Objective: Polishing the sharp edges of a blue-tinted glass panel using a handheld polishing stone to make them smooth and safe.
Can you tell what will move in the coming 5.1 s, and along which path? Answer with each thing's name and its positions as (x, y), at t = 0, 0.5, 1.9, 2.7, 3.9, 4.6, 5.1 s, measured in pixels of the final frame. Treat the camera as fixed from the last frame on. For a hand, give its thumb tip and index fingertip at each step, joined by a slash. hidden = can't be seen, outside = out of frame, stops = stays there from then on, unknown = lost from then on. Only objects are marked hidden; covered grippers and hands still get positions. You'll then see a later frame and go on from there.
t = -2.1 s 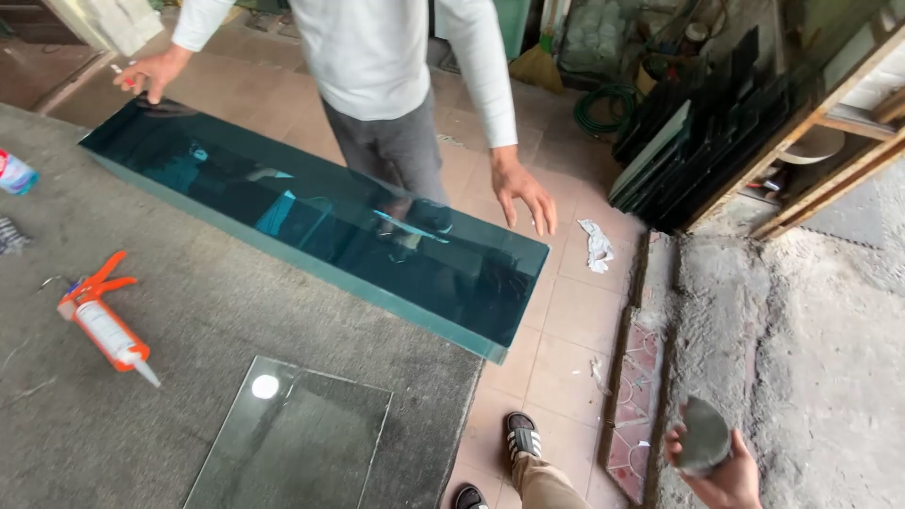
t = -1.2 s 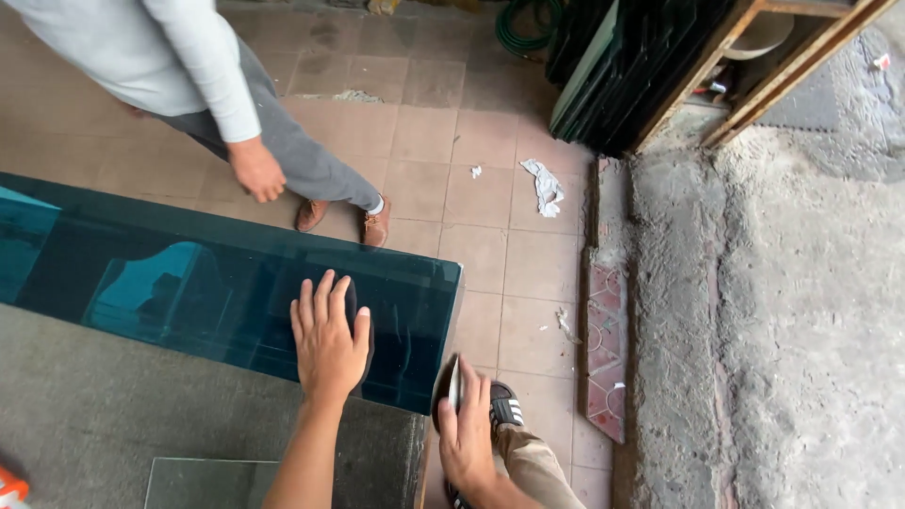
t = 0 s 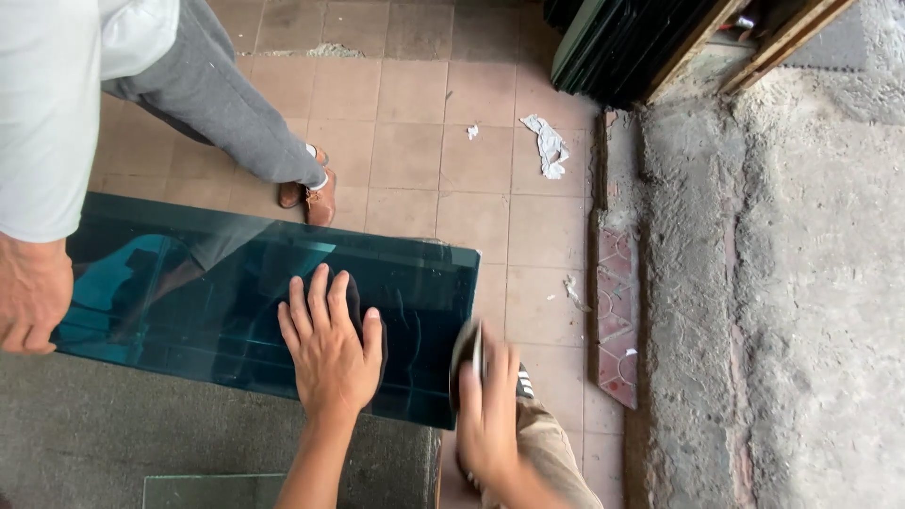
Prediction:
gray half-round polishing stone: (475, 353) (484, 232) (465, 403) (470, 371) (479, 308) (476, 402) (475, 282)
right hand: (474, 366)/(485, 324) (481, 244)/(494, 217) (453, 418)/(464, 375) (470, 385)/(474, 343) (476, 319)/(487, 289) (473, 414)/(481, 369) (472, 286)/(483, 253)

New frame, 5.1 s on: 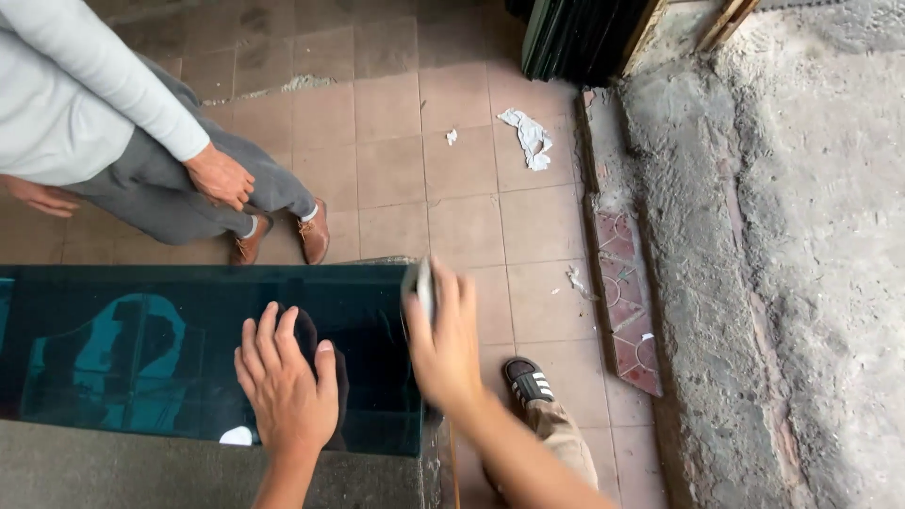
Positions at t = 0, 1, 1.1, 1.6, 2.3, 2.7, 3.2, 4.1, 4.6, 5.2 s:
gray half-round polishing stone: (423, 291) (428, 384) (427, 274) (532, 474) (482, 440) (417, 364) (412, 259) (420, 361) (417, 304) (426, 299)
left hand: (325, 347)/(293, 312) (328, 342)/(294, 309) (325, 346)/(293, 311) (363, 367)/(338, 327) (391, 346)/(364, 328) (362, 357)/(343, 321) (359, 354)/(346, 318) (357, 354)/(342, 304) (360, 353)/(342, 303) (367, 354)/(345, 303)
right hand: (417, 297)/(430, 259) (421, 398)/(429, 349) (422, 280)/(435, 241) (525, 493)/(533, 436) (477, 461)/(485, 402) (407, 380)/(425, 324) (403, 273)/(419, 229) (411, 378)/(420, 318) (412, 317)/(420, 278) (419, 312)/(434, 265)

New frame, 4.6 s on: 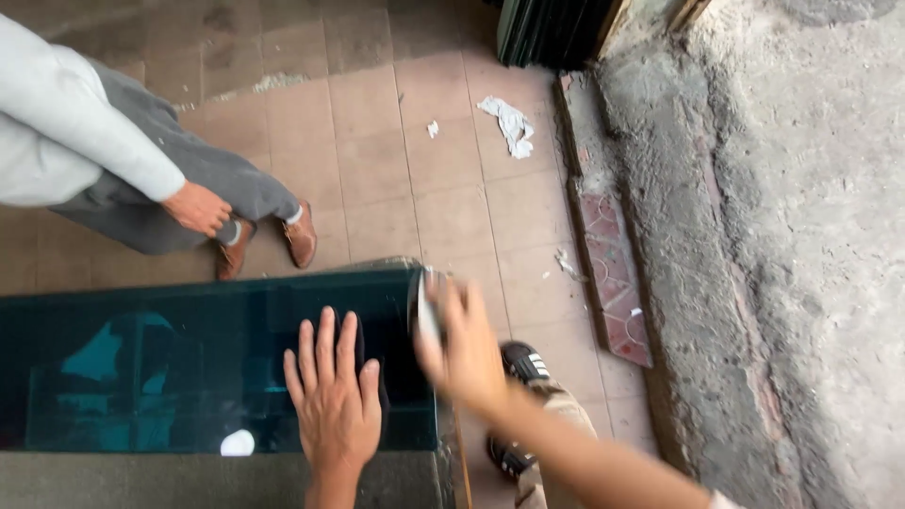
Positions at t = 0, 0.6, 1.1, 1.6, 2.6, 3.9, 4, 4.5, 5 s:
gray half-round polishing stone: (426, 311) (435, 306) (436, 288) (434, 425) (422, 378) (426, 329) (427, 337) (433, 296) (432, 445)
right hand: (422, 324)/(426, 285) (430, 319)/(439, 271) (432, 293)/(426, 265) (426, 448)/(433, 385) (415, 397)/(419, 342) (424, 345)/(420, 306) (425, 351)/(424, 309) (425, 306)/(434, 268) (419, 464)/(428, 401)

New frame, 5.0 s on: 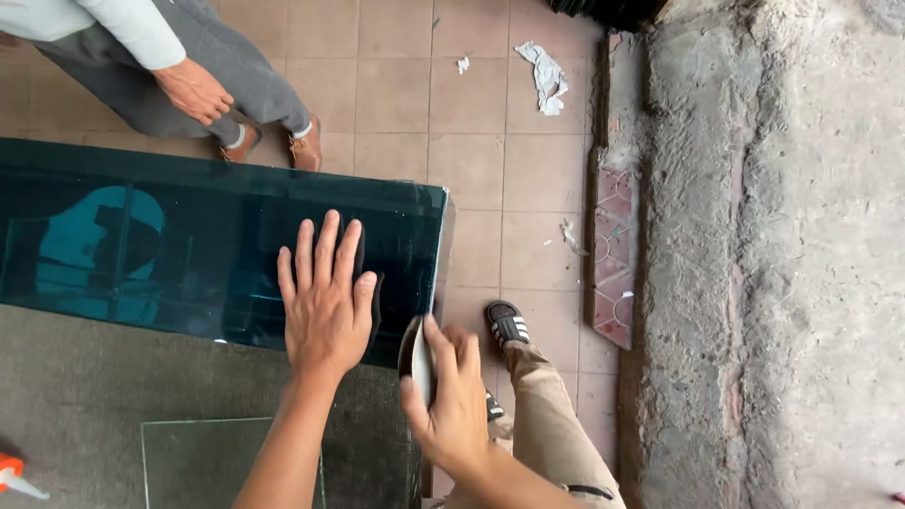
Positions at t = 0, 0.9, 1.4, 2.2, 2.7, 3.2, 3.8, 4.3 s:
gray half-round polishing stone: (421, 362) (491, 98) (553, 297) (551, 292) (505, 318) (439, 257) (424, 263) (443, 196)
left hand: (371, 272)/(358, 223) (391, 283)/(357, 223) (430, 278)/(379, 208) (437, 248)/(351, 181) (426, 344)/(340, 285) (403, 422)/(364, 303) (402, 419)/(365, 302) (398, 429)/(359, 306)
right hand: (405, 377)/(425, 319) (479, 94)/(504, 82) (554, 290)/(562, 273) (552, 286)/(561, 267) (501, 331)/(509, 294) (425, 270)/(444, 219) (416, 275)/(432, 219) (434, 202)/(455, 157)

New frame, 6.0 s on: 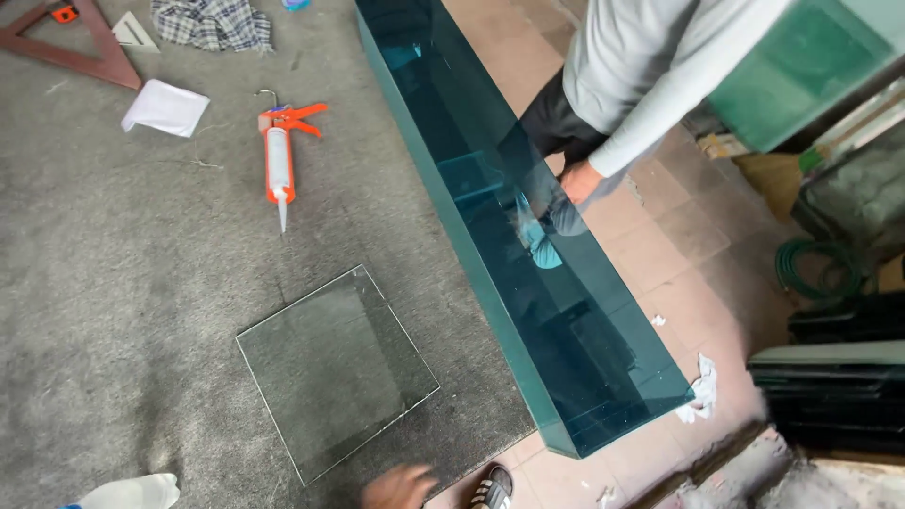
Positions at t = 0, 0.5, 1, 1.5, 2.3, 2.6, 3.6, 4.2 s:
gray half-round polishing stone: hidden outside outside outside (874, 507) (732, 332) (650, 298) (628, 275)
clear plastic water bottle with blue cap: (127, 495) (267, 502) outside outside (438, 364) (451, 396) (472, 381) (472, 381)

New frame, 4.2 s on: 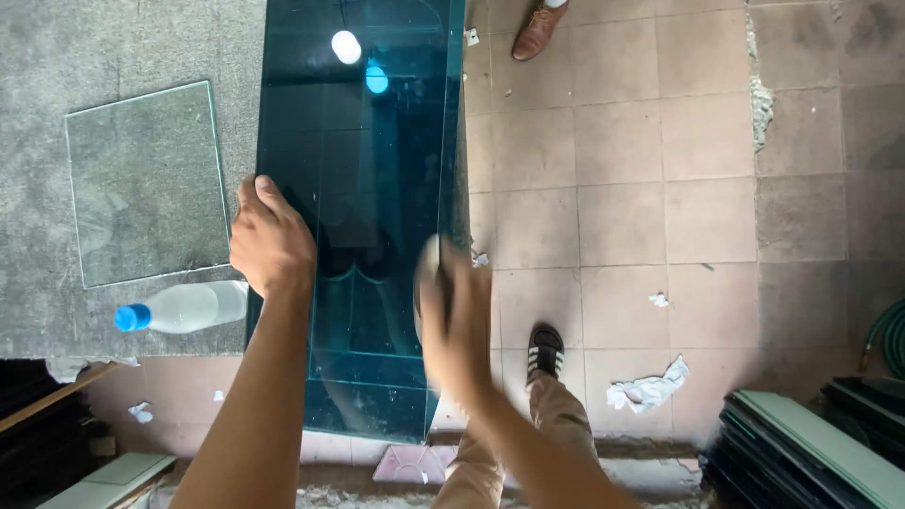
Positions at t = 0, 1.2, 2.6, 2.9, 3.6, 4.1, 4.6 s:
gray half-round polishing stone: (433, 286) (441, 260) (440, 90) (439, 148) (445, 54) outside outside
clear plastic water bottle with blue cap: (185, 307) (185, 307) (185, 307) (185, 307) (185, 307) (243, 352) (190, 313)
left hand: (259, 184)/(253, 186) (266, 179)/(250, 178) (269, 188)/(259, 188) (267, 181)/(249, 183) (261, 199)/(256, 187) (223, 341)/(199, 335) (101, 238)/(93, 246)
right hand: (424, 283)/(440, 249) (438, 239)/(442, 234) (437, 99)/(458, 104) (434, 138)/(442, 157) (441, 39)/(451, 48) outside outside

